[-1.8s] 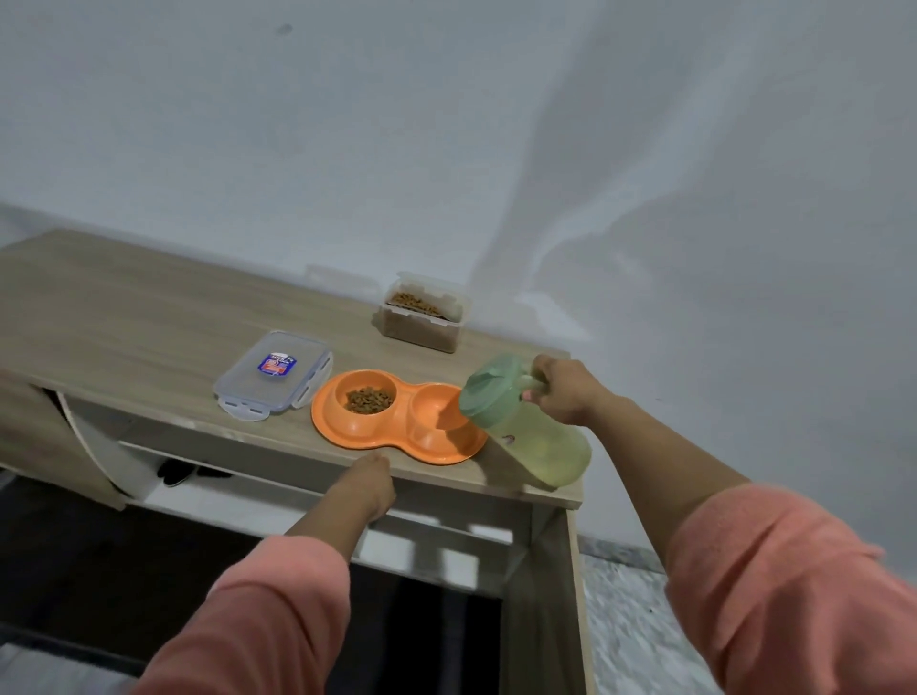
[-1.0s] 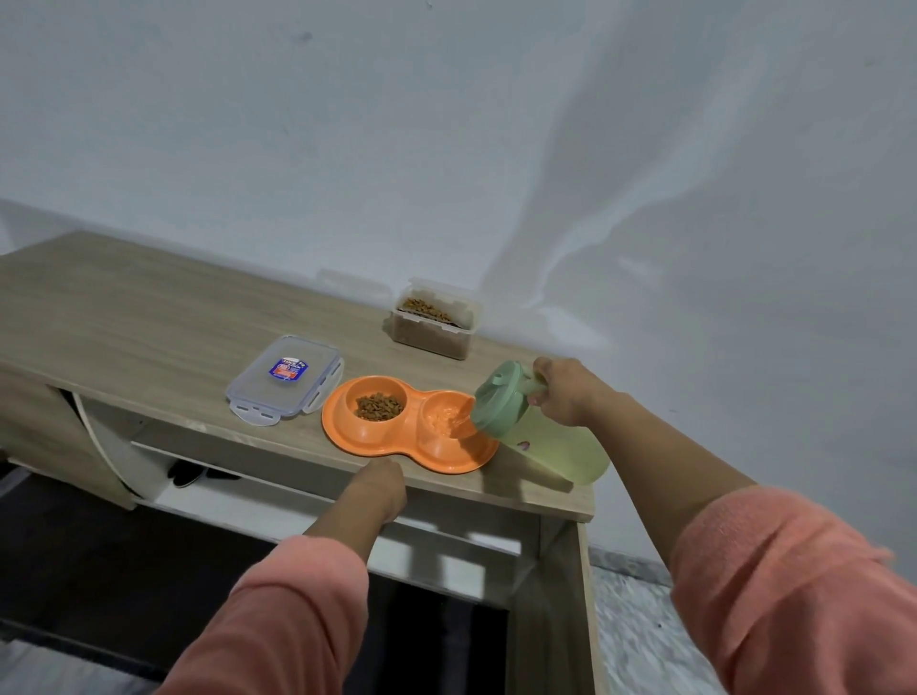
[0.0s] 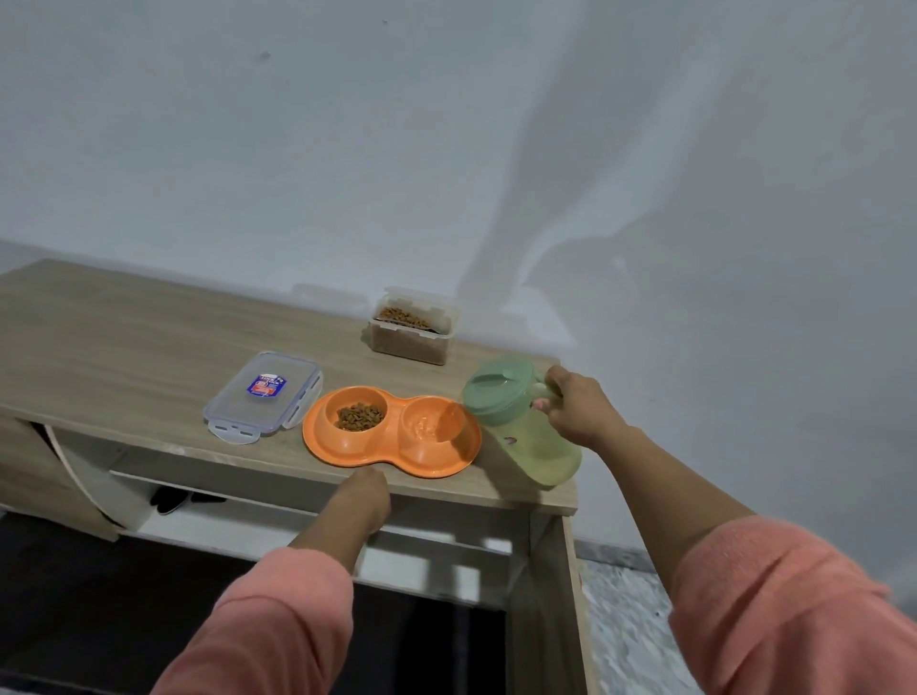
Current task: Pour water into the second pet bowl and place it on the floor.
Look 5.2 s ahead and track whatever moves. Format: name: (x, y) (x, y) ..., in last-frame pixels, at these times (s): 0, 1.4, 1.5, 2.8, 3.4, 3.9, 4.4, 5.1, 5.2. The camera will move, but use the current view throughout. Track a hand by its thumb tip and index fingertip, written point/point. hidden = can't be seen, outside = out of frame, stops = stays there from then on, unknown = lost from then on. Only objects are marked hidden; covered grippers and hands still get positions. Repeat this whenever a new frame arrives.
green lidded water pitcher: (523, 423) (542, 419) stops
orange double pet bowl: (391, 430) (392, 426) (392, 426) (503, 580) outside outside (877, 627) outside outside
left hand: (371, 496)/(373, 485) (338, 409)/(309, 446) (343, 417)/(319, 444) (469, 527)/(438, 518) (649, 669)/(596, 643) (705, 616)/(636, 594) (734, 558)/(676, 550) (810, 557)/(750, 564) (798, 550)/(746, 562)
right hand: (537, 398)/(547, 392) (449, 432)/(471, 461) (440, 426)/(475, 456) (586, 670)/outside outside outside outside outside outside

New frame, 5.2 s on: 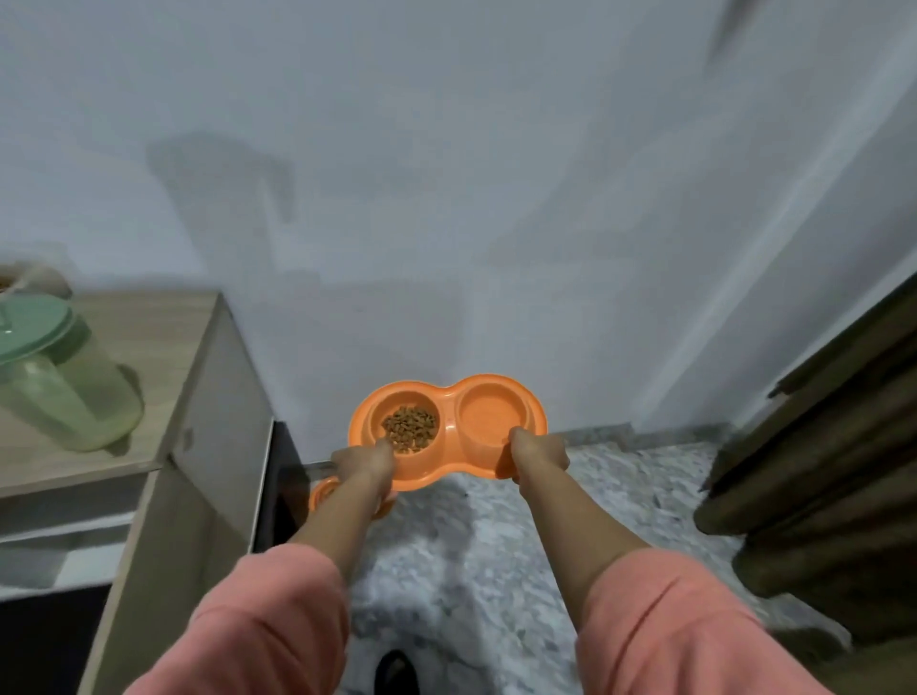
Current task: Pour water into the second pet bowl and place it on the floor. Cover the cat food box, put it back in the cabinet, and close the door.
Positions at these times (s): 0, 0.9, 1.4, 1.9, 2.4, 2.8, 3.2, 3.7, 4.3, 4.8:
orange double pet bowl: (449, 431) (452, 421) (444, 477) (441, 483) (437, 483) (437, 483) (435, 482) (435, 482) (435, 482) hidden
left hand: (387, 433)/(356, 457) (414, 432)/(391, 446) (421, 486)/(400, 492) (419, 493)/(402, 502) (413, 494)/(406, 504) (415, 492)/(402, 502) (408, 464)/(399, 474) (384, 379)/(360, 390) (227, 429)/(192, 445) outside
right hand: (510, 435)/(527, 446) (492, 423)/(505, 428) (469, 476)/(477, 482) (467, 484)/(474, 488) (462, 484)/(468, 489) (459, 482)/(468, 491) (460, 451)/(474, 450) (451, 372)/(468, 374) (368, 377)/(388, 369) (6, 490)/(62, 486)

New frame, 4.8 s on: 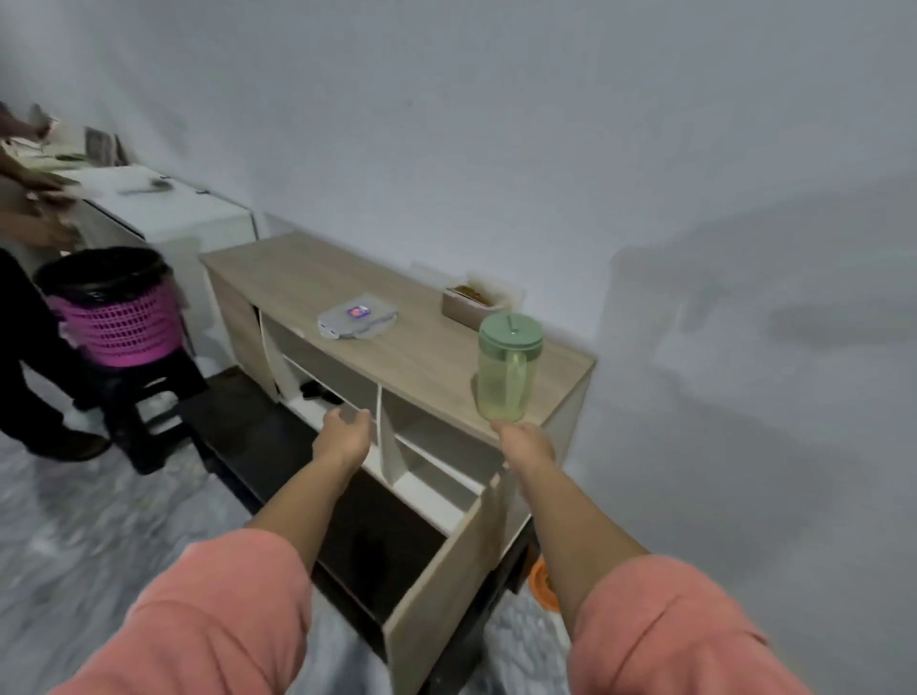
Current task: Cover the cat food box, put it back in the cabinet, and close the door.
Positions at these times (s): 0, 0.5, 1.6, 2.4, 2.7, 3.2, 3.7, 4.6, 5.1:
clear lid with blue label: (357, 317) (357, 317) (359, 318) (441, 286) (468, 283) (475, 292) (470, 295) stops
left hand: (362, 405)/(337, 407) (227, 356)/(225, 366) (327, 312)/(325, 322) (413, 270)/(414, 275) (442, 267)/(441, 270) (449, 268)/(449, 275) (443, 273)/(443, 279) (470, 280)/(475, 279) (466, 285)/(466, 278)
right hand: (492, 417)/(500, 432) (342, 345)/(356, 364) (385, 299)/(397, 310) (458, 293)/(460, 303) (489, 293)/(489, 300) (497, 300)/(508, 314) (494, 299)/(505, 314) (449, 307)/(494, 290) (453, 307)/(494, 289)

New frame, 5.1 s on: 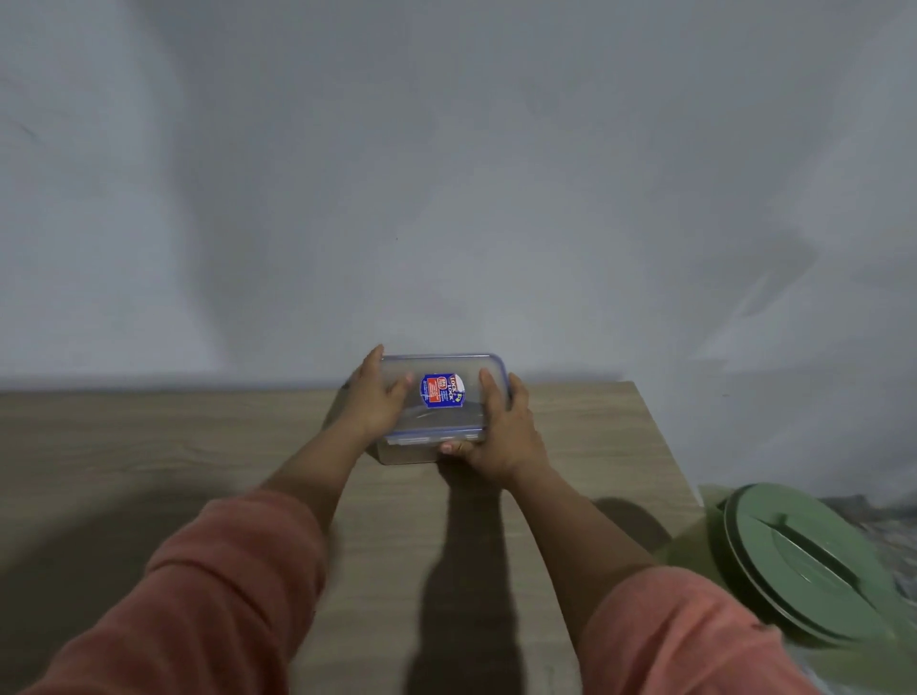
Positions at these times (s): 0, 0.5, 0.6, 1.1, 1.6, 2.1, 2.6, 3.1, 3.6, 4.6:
clear lid with blue label: (441, 394) (437, 408) (437, 421) (445, 479) outside outside outside (544, 652) (538, 625) outside
clear cat food box: (438, 417) (438, 430) (437, 443) (444, 498) outside outside outside (539, 657) (532, 635) (532, 665)
left hand: (413, 375)/(385, 349) (381, 411)/(375, 408) (373, 423)/(369, 416) (335, 484)/(355, 474) outside outside outside (481, 658)/(463, 631) (496, 683)/(465, 657) outside
right hand: (440, 443)/(484, 365) (459, 431)/(480, 425) (466, 444)/(482, 435) (519, 508)/(517, 493) outside outside outside (574, 690)/(589, 639) (561, 676)/(581, 632) outside

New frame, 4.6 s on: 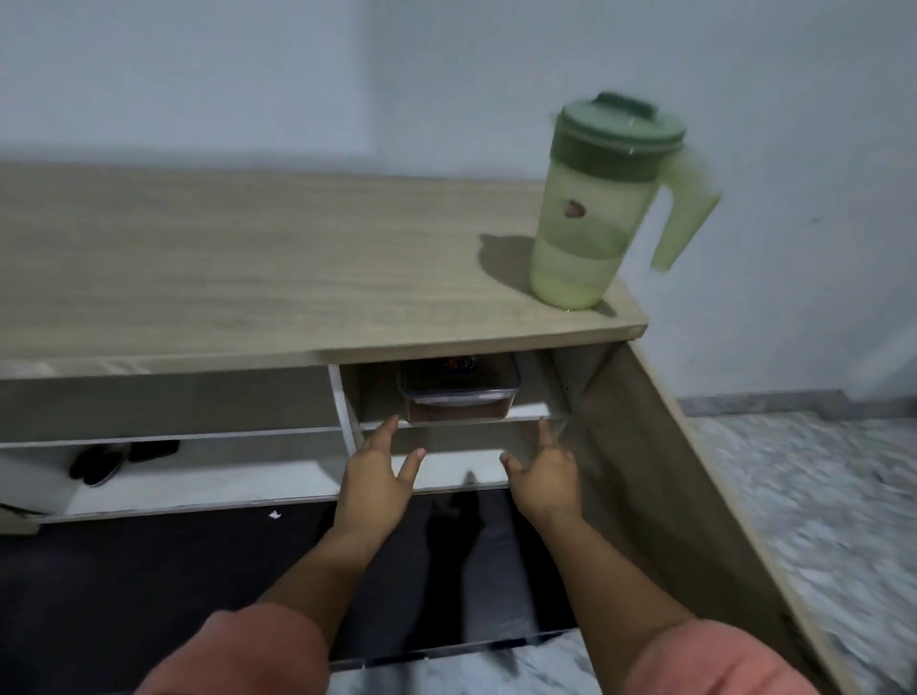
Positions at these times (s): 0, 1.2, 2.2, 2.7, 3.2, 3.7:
wooden cabinet door: (681, 516) (632, 507) (461, 419) (447, 394) (454, 389) (454, 380)
left hand: (419, 446)/(392, 411) (376, 356)/(377, 311) (299, 351)/(358, 308) (302, 347)/(360, 304) (300, 348)/(360, 306) (311, 340)/(363, 304)
right hand: (506, 450)/(547, 415) (659, 487)/(692, 464) (406, 393)/(382, 441) (369, 366)/(350, 371) (363, 357)/(351, 369) (368, 365)/(346, 367)

